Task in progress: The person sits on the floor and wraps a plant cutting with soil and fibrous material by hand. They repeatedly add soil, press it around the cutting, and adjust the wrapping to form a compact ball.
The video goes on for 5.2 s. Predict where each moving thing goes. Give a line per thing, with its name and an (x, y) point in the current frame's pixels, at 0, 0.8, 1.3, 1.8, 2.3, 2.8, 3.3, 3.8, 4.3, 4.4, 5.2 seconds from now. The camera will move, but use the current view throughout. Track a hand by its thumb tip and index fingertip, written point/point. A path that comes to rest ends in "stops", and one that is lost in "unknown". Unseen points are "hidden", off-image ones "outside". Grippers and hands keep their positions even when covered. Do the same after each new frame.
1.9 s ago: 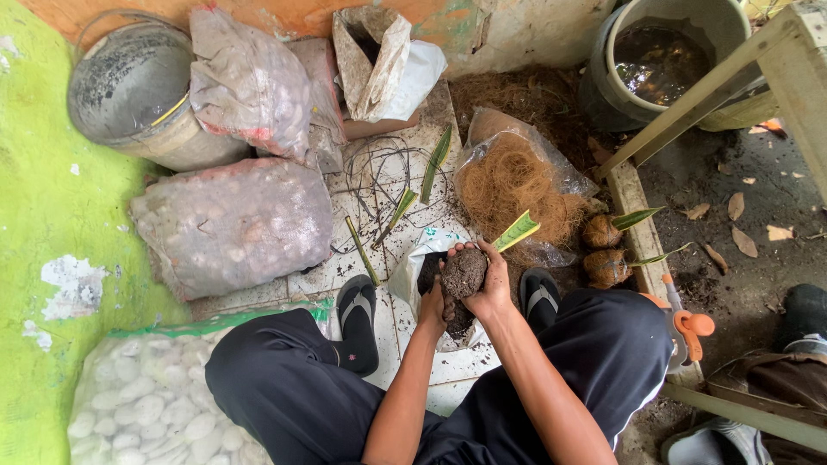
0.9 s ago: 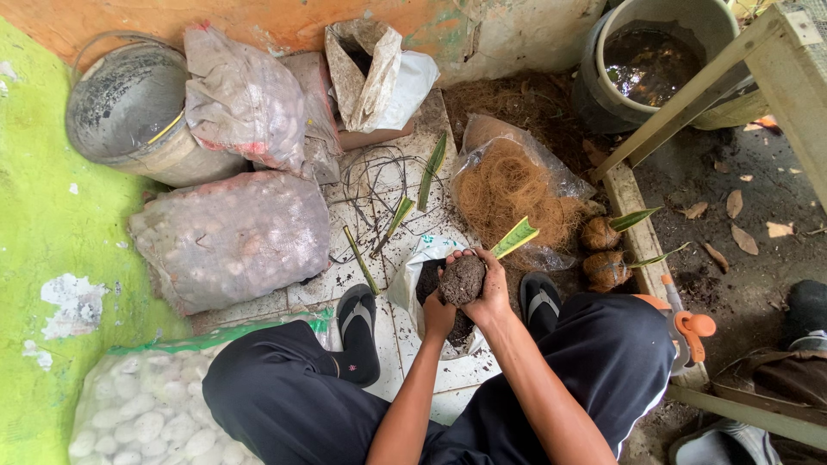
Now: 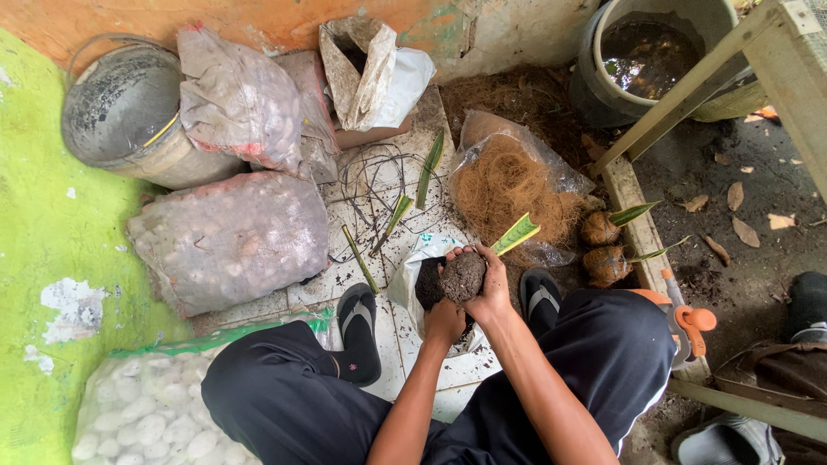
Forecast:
soil ball with snake plant cutting: (464, 275) (467, 275) (469, 274) (472, 274) (474, 275) (497, 261) (509, 265) (476, 284) (469, 297) stops
handful of dark soil: hidden hidden hidden hidden (449, 299) (444, 292) (443, 298) (437, 306) (435, 284) (439, 290) hidden
left hand: (463, 310)/(458, 304) (463, 358)/(463, 333) (461, 343)/(474, 330) (481, 306)/(462, 275) (446, 272)/(457, 264) (446, 289)/(451, 263) (439, 299)/(451, 273) (432, 287)/(450, 273) (431, 266)/(449, 258) (438, 271)/(455, 263) (462, 275)/(472, 275)
right hand: (477, 244)/(472, 252) (480, 244)/(474, 250) (483, 243)/(477, 248) (485, 245)/(479, 250) (493, 239)/(481, 248) (538, 219)/(507, 226) (553, 221)/(514, 225) (484, 246)/(472, 242) (468, 263)/(458, 261) (469, 269)/(459, 264) (488, 264)/(468, 272)

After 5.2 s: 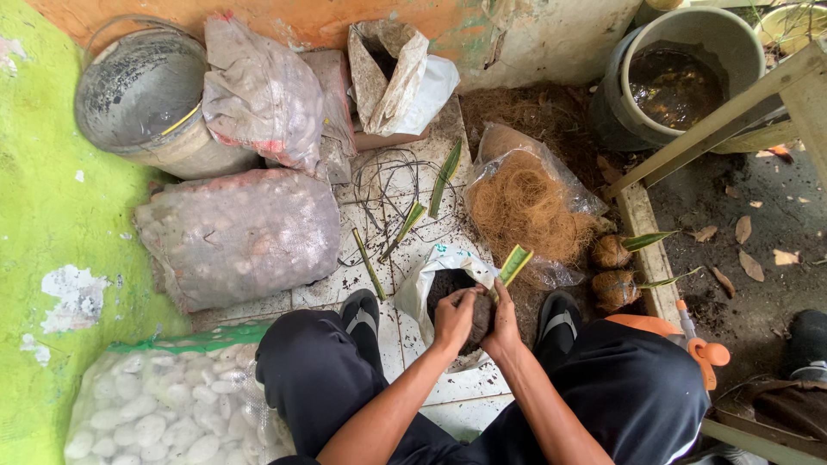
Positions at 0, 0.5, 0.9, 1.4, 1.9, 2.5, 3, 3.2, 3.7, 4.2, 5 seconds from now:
soil ball with snake plant cutting: (478, 314) (463, 313) (454, 303) (455, 298) (463, 305) (466, 312) (465, 314) (465, 313) (466, 314) (472, 314) (461, 317)
left hand: (472, 290)/(481, 290) (451, 288)/(467, 289) (442, 279)/(457, 282) (441, 274)/(459, 278) (449, 277)/(469, 279) (455, 286)/(466, 285) (455, 288)/(466, 294) (453, 286)/(465, 290) (454, 287)/(467, 282) (458, 283)/(461, 274) (441, 275)/(466, 278)
right hand: (498, 280)/(478, 287) (492, 278)/(466, 280) (474, 271)/(455, 270) (490, 264)/(461, 264) (478, 280)/(466, 278) (478, 287)/(465, 279) (472, 288)/(463, 280) (472, 288)/(462, 280) (475, 287)/(465, 280) (484, 286)/(471, 283) (472, 288)/(460, 289)

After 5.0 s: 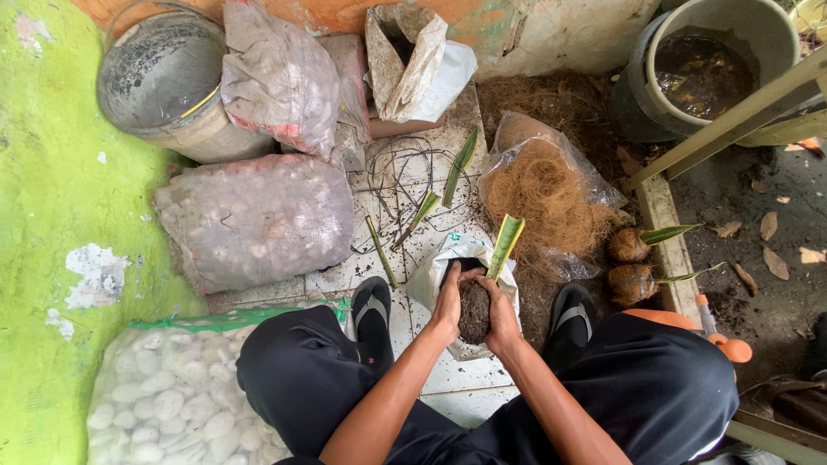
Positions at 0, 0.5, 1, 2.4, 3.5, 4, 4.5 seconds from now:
right hand: (485, 278)/(473, 280) (497, 273)/(480, 274) (493, 279)/(491, 276) (510, 260)/(470, 264) (522, 256)/(485, 251) (514, 258)/(480, 254) (511, 257)/(479, 252)

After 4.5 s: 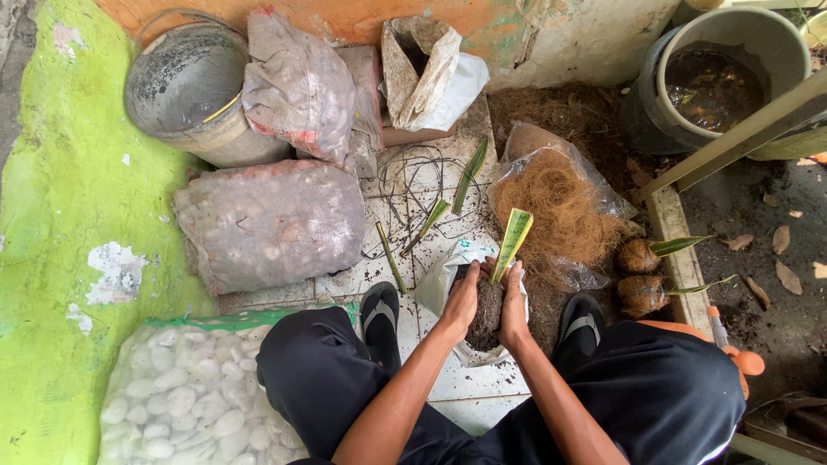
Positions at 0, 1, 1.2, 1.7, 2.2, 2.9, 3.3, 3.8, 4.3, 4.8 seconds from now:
soil ball with snake plant cutting: (488, 305) (489, 307) (493, 307) (498, 297) (494, 306) (486, 279) (483, 281) (496, 295) (503, 300) (509, 295)
left hand: (475, 263)/(496, 272) (467, 262)/(474, 255) (495, 274)/(497, 263) (499, 282)/(506, 260) (513, 304)/(516, 298) (470, 258)/(491, 266) (456, 257)/(479, 267) (527, 302)/(523, 282) (527, 298)/(523, 294) (530, 290)/(528, 290)
right hand: (520, 265)/(488, 260) (500, 276)/(486, 279) (503, 277)/(486, 278) (513, 269)/(497, 272) (504, 275)/(496, 278) (520, 254)/(478, 253) (512, 253)/(477, 246) (519, 261)/(495, 258) (511, 253)/(506, 266) (525, 259)/(509, 255)

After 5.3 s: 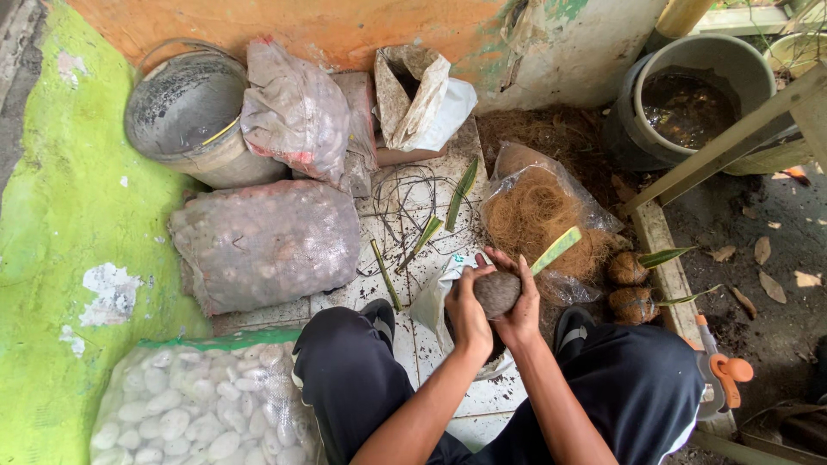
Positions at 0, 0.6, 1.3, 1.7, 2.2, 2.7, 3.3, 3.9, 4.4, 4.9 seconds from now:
soil ball with snake plant cutting: (498, 293) (504, 316) (504, 322) (510, 316) (507, 311) stops
left hand: (464, 268)/(486, 270) (528, 314)/(534, 304) (522, 328)/(530, 320) (528, 333)/(543, 303) (493, 289)/(510, 265) (493, 279)/(518, 280) (495, 280)/(516, 279) (468, 266)/(485, 254) (478, 272)/(491, 259) (504, 285)/(520, 277)
right hand: (526, 258)/(496, 255) (517, 278)/(504, 278) (504, 280)/(498, 288) (524, 270)/(514, 275) (520, 278)/(509, 282) (520, 285)/(509, 290) (521, 283)/(510, 288) (526, 276)/(510, 284) (528, 277)/(516, 283) (518, 278)/(507, 276)

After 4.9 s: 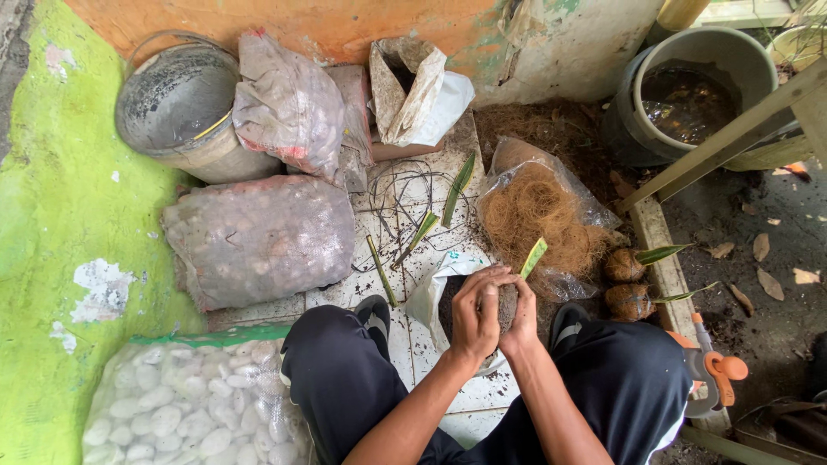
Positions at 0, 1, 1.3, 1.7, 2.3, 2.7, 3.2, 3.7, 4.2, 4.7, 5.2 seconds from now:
soil ball with snake plant cutting: (500, 306) (483, 285) (470, 282) (493, 287) (510, 292) (494, 296) (486, 294) (483, 292) (482, 294) (480, 296) (469, 286)
left hand: (499, 281)/(515, 274) (458, 265)/(482, 269) (435, 260)/(459, 259) (460, 271)/(486, 265) (487, 282)/(489, 258) (496, 277)/(502, 265) (503, 282)/(485, 247) (501, 280)/(488, 274) (491, 272)/(489, 278) (472, 259)/(486, 276) (455, 250)/(472, 255)
right hand: (514, 275)/(503, 272) (526, 256)/(480, 257) (520, 260)/(477, 247) (550, 268)/(497, 249) (557, 260)/(511, 267) (526, 267)/(490, 277) (516, 272)/(485, 265) (544, 276)/(514, 243) (544, 272)/(503, 242) (552, 271)/(503, 242) (514, 265)/(484, 259)

